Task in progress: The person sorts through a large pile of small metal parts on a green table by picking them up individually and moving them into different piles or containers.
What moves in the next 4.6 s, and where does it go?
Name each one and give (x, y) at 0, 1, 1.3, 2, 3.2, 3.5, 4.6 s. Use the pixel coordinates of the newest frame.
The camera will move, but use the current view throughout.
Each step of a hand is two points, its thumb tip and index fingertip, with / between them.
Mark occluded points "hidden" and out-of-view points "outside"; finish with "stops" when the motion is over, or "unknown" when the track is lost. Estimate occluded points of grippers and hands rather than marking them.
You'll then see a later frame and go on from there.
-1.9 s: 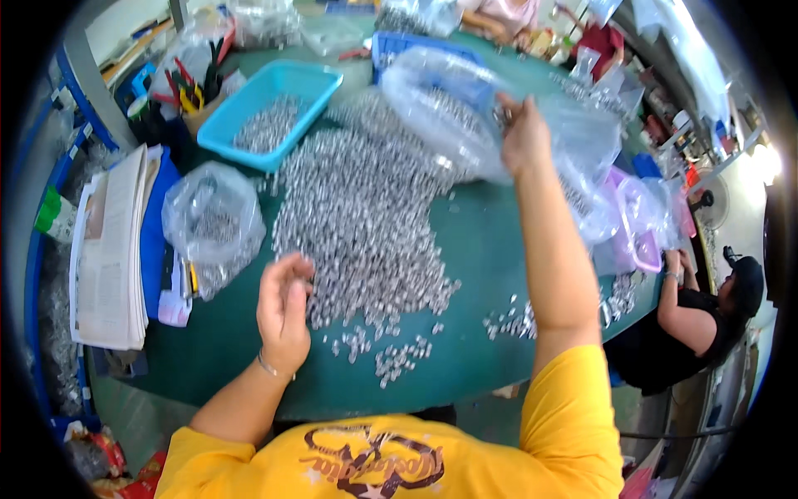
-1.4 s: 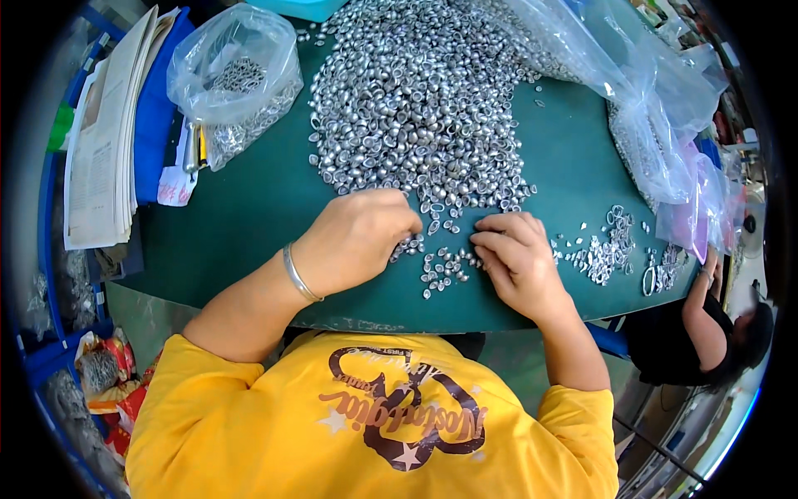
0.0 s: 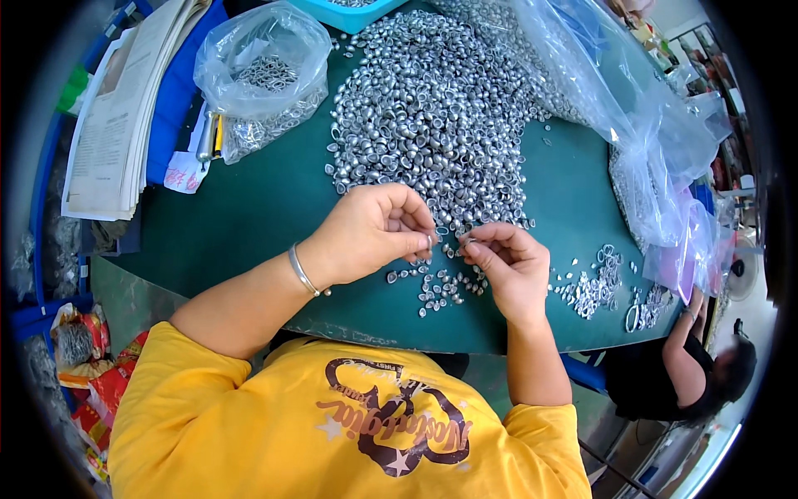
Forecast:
small silver metal cap: (429, 241) (413, 200) (423, 214) (429, 232) (426, 238) hidden hidden
small silver metal cap: hidden hidden (454, 219) (443, 233) (434, 241) hidden hidden
left hand: (426, 238)/(429, 230) (403, 197)/(420, 191) (412, 212)/(427, 201) (422, 228)/(429, 220) (421, 235)/(429, 226) (363, 150)/(367, 146) outside
right hand: (471, 247)/(472, 232) (453, 239)/(451, 234) (462, 233)/(464, 221) (449, 235)/(446, 225) (445, 243)/(445, 230) (459, 229)/(458, 216) (456, 245)/(454, 237)

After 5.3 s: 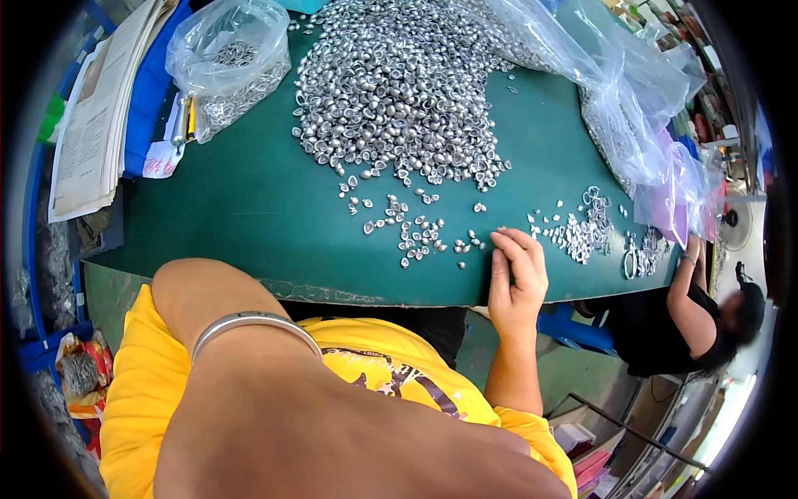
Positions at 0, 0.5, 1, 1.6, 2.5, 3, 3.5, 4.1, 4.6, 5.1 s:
small silver metal cap: hidden hidden hidden (497, 264) (512, 250) (506, 232) hidden hidden hidden hidden
left hand: outside outside (435, 239)/(444, 236) (468, 246)/(470, 244) (453, 252)/(462, 244) (526, 326)/(523, 332) outside/(539, 494) (566, 494)/outside outside unknown
right hand: (500, 253)/(497, 239) (488, 258)/(492, 242) (489, 258)/(491, 250) (499, 266)/(500, 258) (516, 249)/(517, 244) (506, 236)/(503, 234) (512, 241)/(510, 237) (531, 214)/(524, 215) (534, 205)/(523, 214) (517, 199)/(511, 198)

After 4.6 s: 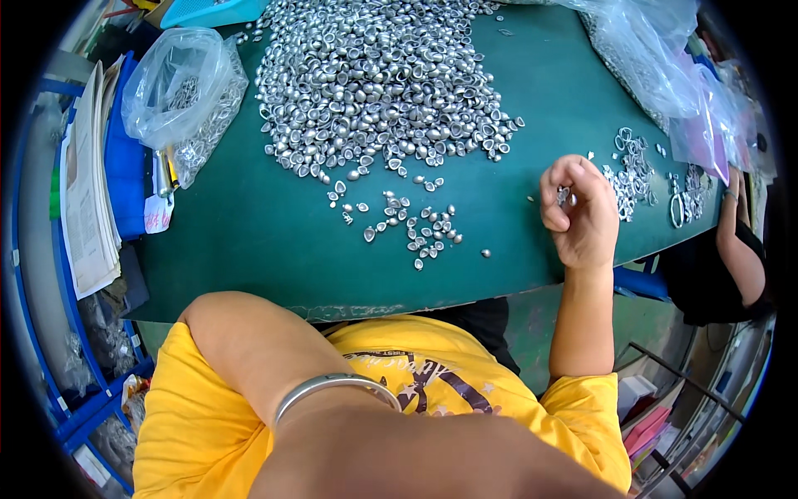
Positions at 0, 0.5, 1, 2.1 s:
right hand: (557, 167)/(547, 178) (536, 162)/(529, 162) (528, 159)/(519, 157) (472, 163)/(469, 168)

